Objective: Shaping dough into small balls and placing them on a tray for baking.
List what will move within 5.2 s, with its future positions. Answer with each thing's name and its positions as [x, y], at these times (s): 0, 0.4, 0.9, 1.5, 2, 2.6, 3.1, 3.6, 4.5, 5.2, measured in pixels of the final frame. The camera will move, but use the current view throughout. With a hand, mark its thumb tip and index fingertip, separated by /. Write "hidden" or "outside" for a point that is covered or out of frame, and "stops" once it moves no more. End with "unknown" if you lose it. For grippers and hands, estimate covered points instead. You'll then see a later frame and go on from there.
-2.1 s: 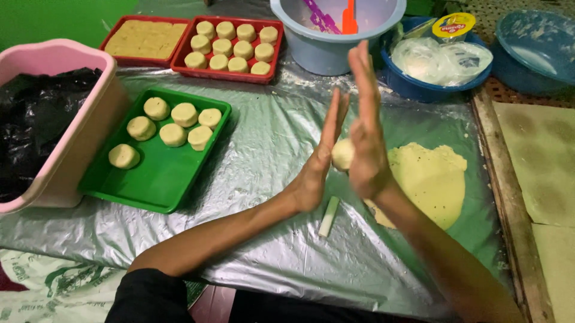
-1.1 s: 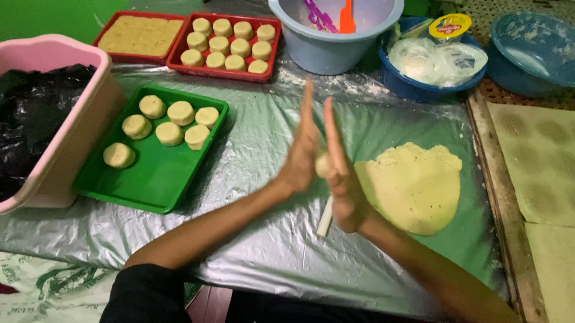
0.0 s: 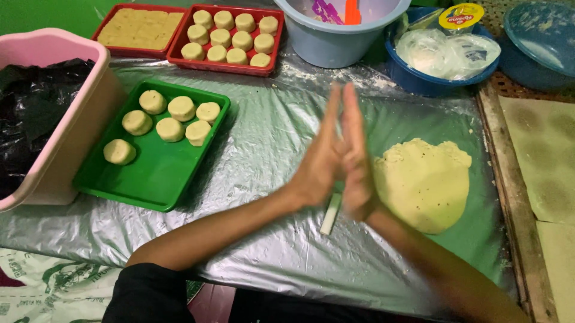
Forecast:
pale yellow dough ball: [327, 164] [327, 164] hidden hidden [361, 164] [337, 124] [335, 141] [334, 149] stops
left hand: [352, 151]/[332, 85] [319, 125]/[318, 69] [354, 149]/[345, 77] [354, 143]/[342, 78] [373, 187]/[358, 131] [345, 124]/[340, 114] [350, 142]/[341, 122] [343, 143]/[330, 109] stops
right hand: [347, 157]/[355, 82] [334, 144]/[328, 107] [349, 153]/[336, 163] [353, 134]/[318, 127] [401, 115]/[375, 74] [320, 142]/[339, 95] [321, 152]/[324, 113] [315, 162]/[317, 130] [318, 159]/[322, 139] [323, 163]/[316, 130]

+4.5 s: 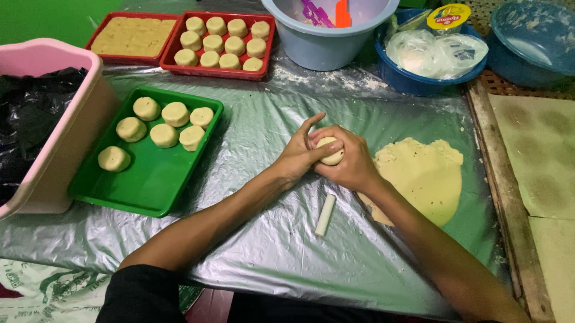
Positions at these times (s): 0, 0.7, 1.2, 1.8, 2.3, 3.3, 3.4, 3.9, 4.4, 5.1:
pale yellow dough ball: [330, 151] [330, 152] [332, 143] [327, 144] [322, 142] [325, 139] [324, 138] [320, 137] [318, 142] [317, 144]
left hand: [337, 146]/[321, 114] [338, 146]/[320, 113] [339, 152]/[321, 111] [341, 140]/[336, 139] [341, 139]/[338, 145] [336, 139]/[335, 146] [338, 140]/[337, 147] [329, 127]/[332, 142] [333, 129]/[333, 142] [341, 161]/[338, 149]
right hand: [311, 160]/[315, 141] [316, 164]/[309, 131] [319, 157]/[324, 135] [318, 149]/[320, 129] [322, 147]/[320, 130] [317, 155]/[315, 117] [317, 154]/[314, 119] [316, 153]/[318, 115] [319, 151]/[316, 126] [315, 147]/[311, 133]

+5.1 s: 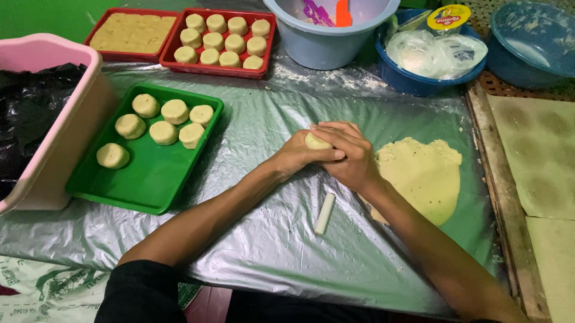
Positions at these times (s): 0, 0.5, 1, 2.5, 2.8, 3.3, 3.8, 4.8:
left hand: [342, 159]/[340, 147] [339, 161]/[337, 149] [340, 163]/[338, 149] [339, 152]/[333, 136] [334, 157]/[332, 141] [327, 129]/[333, 133] [318, 116]/[320, 116] [329, 130]/[324, 111]
right hand: [316, 145]/[312, 130] [317, 149]/[310, 126] [319, 147]/[309, 129] [312, 159]/[304, 129] [307, 155]/[303, 132] [320, 150]/[309, 127] [302, 156]/[313, 127] [303, 157]/[306, 122]

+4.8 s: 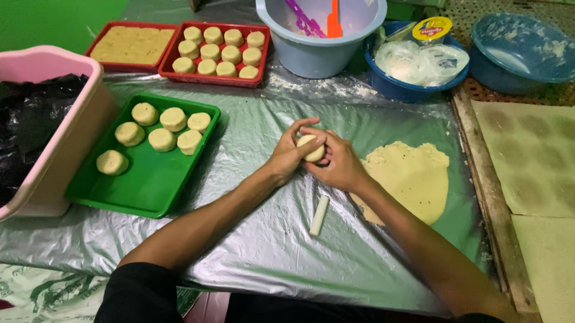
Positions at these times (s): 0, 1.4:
left hand: [322, 137]/[317, 119] [332, 152]/[323, 138]
right hand: [297, 164]/[300, 129] [316, 160]/[306, 130]

